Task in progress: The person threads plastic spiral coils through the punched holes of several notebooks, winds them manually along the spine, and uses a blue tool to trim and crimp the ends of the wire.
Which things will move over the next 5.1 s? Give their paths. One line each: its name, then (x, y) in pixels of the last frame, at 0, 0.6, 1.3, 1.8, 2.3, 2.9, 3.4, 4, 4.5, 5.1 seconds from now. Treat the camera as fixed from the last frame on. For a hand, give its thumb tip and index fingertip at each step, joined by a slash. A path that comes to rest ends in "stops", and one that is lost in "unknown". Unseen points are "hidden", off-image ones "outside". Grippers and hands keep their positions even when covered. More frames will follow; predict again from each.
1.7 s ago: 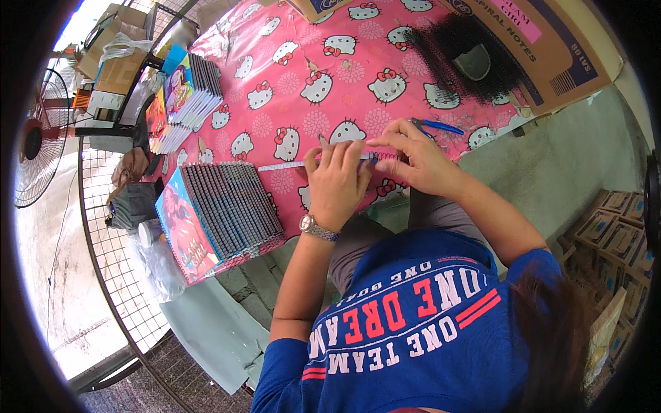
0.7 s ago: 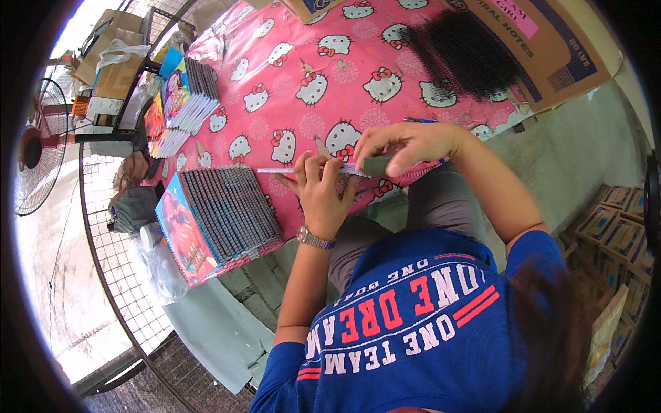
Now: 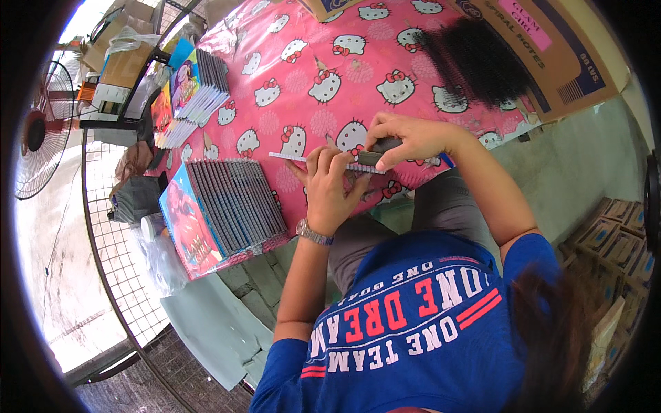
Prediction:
blue and pink Glam Girl notebook: (326, 164) (331, 167) (332, 166) (333, 165) (356, 172) (353, 161) (335, 136) (337, 135) (338, 133) (221, 205)
black spiral coil: (372, 169) (390, 170) (382, 168) (362, 166) (363, 172) (349, 155) (319, 137) (316, 136) (318, 133) (215, 205)
dark green rubber pad: (378, 152) (363, 156) (349, 146) (321, 141) (333, 152) (371, 91) (475, 73) stops
blue-handled cutting pliers: (447, 159) (447, 159) (447, 159) (447, 159) (447, 159) (447, 159) (427, 141) (317, 201) (318, 197) (399, 141)
left hand: (363, 178)/(349, 158) (362, 176)/(343, 158) (343, 175)/(324, 160) (318, 170)/(299, 157) (328, 175)/(311, 161) (313, 170)/(303, 163) (300, 179)/(291, 171) (302, 178)/(296, 174) (302, 183)/(297, 171) (165, 237)/(156, 225)
right hand: (383, 172)/(367, 158) (376, 167)/(362, 151) (350, 162)/(340, 155) (331, 156)/(323, 147) (339, 165)/(327, 157) (373, 105)/(376, 88) (428, 154)/(431, 128) (340, 208)/(323, 181) (333, 205)/(318, 179) (403, 150)/(394, 131)

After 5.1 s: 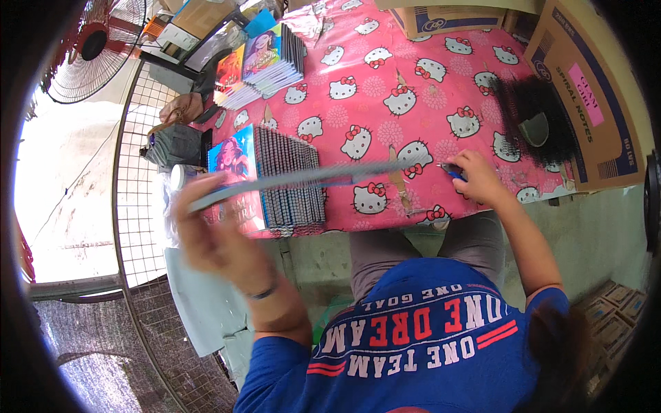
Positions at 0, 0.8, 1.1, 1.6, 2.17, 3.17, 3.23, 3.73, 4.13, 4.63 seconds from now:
blue and pink Glam Girl notebook: (294, 180) (237, 186) (234, 191) stops
black spiral coil: (299, 177) (259, 180) (257, 184) stops
cardboard box with pink label: (593, 98) (593, 98) (593, 98) (593, 98) (593, 98) (593, 98) (593, 98) (602, 92) (594, 83) (582, 94)
left hand: (226, 192)/(220, 177) (228, 194)/(217, 176) (225, 195)/(217, 177) (199, 214)/(191, 199) (369, 223)/(384, 222) (151, 241)/(153, 234) (146, 247)/(146, 234) unknown
right hand: (450, 181)/(446, 160) (448, 97)/(451, 93) (447, 97)/(449, 95) (447, 97)/(447, 98) (396, 199)/(387, 195) (404, 230)/(398, 224) (406, 228)/(401, 221) unknown

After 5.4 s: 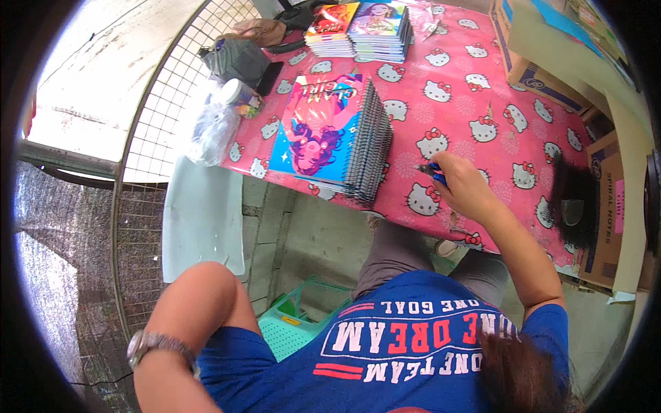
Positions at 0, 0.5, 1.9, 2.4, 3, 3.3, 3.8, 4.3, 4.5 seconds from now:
blue-handled cutting pliers: (434, 172) (423, 167) (427, 170) (428, 150) hidden hidden hidden (430, 154) (430, 154)
clear jar with white lid: (243, 98) (243, 98) (243, 98) (243, 98) (243, 96) (247, 98) (236, 123) stops
right hand: (440, 179)/(438, 163) (431, 173)/(430, 159) (438, 182)/(435, 163) (438, 160)/(438, 137) (230, 100)/(230, 79) (237, 104)/(235, 80) (234, 130)/(224, 112) (294, 61)/(293, 43) (442, 171)/(452, 146)

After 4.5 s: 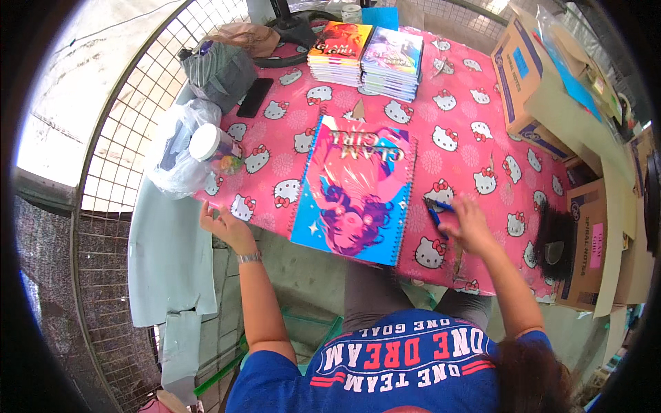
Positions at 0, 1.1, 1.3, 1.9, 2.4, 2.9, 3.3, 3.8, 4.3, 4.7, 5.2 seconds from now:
blue-handled cutting pliers: (436, 211) (436, 211) (436, 211) (436, 211) (436, 211) (436, 211) (444, 213) (416, 249) (397, 253) stops
translucent white plastic bag: (180, 148) (178, 155) (186, 152) (167, 157) (181, 153) (180, 149) (184, 146) stops
left hand: (222, 202)/(205, 199) (154, 143)/(159, 147) (161, 140)/(162, 144) (160, 139)/(162, 144) (166, 137)/(167, 142) (146, 135)/(146, 138) (208, 188)/(218, 176) (317, 233)/(294, 204) (368, 258)/(355, 262) (362, 265)/(355, 264) (356, 268)/(353, 262)
right hand: (442, 223)/(452, 196) (439, 248)/(450, 222) (440, 249)/(451, 222) (438, 250)/(450, 223) (439, 250)/(450, 222) (437, 246)/(448, 220) (442, 228)/(440, 205) (414, 250)/(411, 237) (407, 235)/(400, 227) (411, 236)/(410, 229) (411, 236)/(411, 232)

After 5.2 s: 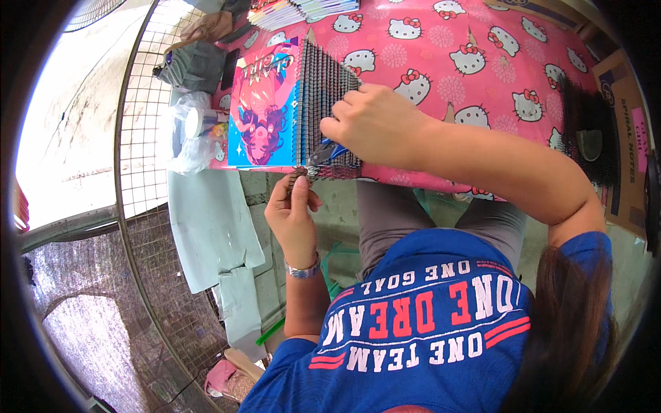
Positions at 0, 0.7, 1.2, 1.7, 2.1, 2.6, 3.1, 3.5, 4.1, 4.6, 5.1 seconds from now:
blue-handled cutting pliers: (324, 155) (324, 155) (329, 151) (334, 148) (332, 154) (336, 154) (344, 152) (344, 157) (353, 153) (350, 159) (351, 160)
bunch of black coil offcuts: (299, 173) (298, 182) (301, 181) (305, 178) (304, 178) (308, 178) (311, 177) (315, 179) (317, 178) (324, 178) (326, 178)
left hand: (302, 179)/(304, 174) (313, 173)/(313, 169) (318, 170)/(314, 170) (319, 170)/(319, 170) (317, 172)/(317, 171) (318, 172)/(320, 172) (323, 173)/(321, 170) (329, 173)/(322, 171) (331, 173)/(322, 170) (338, 172)/(331, 170) (341, 173)/(335, 170)
right hand: (346, 132)/(347, 128) (344, 132)/(344, 127) (349, 130)/(347, 125) (353, 128)/(354, 124) (351, 137)/(354, 131) (358, 139)/(361, 133) (361, 138)/(363, 133) (363, 142)/(367, 137) (365, 137)/(368, 132) (365, 142)/(368, 137) (368, 147)/(370, 142)

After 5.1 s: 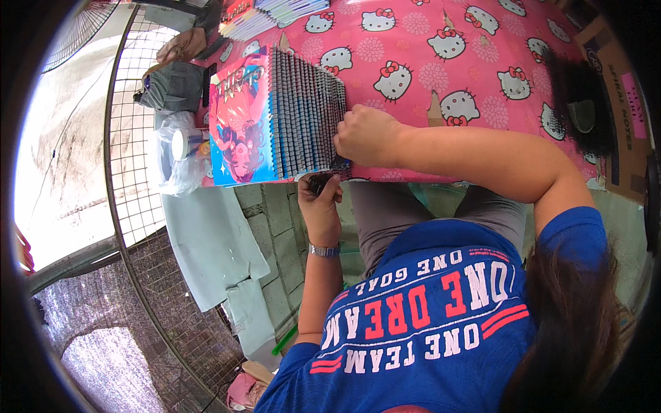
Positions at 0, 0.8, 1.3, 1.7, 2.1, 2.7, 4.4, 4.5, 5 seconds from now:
blue-handled cutting pliers: (340, 163) (344, 163) (346, 162) (354, 156) (359, 152) (353, 159) stops
bunch of black coil offcuts: (317, 184) (323, 183) (325, 181) (327, 181) (326, 182) (331, 178) (336, 179) (338, 178) (334, 182)
left hand: (331, 177)/(325, 175) (337, 176)/(328, 174) (342, 173)/(331, 172) (342, 173)/(331, 174) (342, 173)/(331, 174) (349, 170)/(338, 171) (352, 172)/(344, 172) stops
right hand: (355, 147)/(357, 142) (357, 147)/(359, 141) (359, 149)/(361, 144) (363, 141)/(367, 136) (369, 143)/(373, 139) (364, 146)/(366, 141) (369, 150)/(372, 145) (369, 151)/(372, 145) (369, 157)/(373, 155)

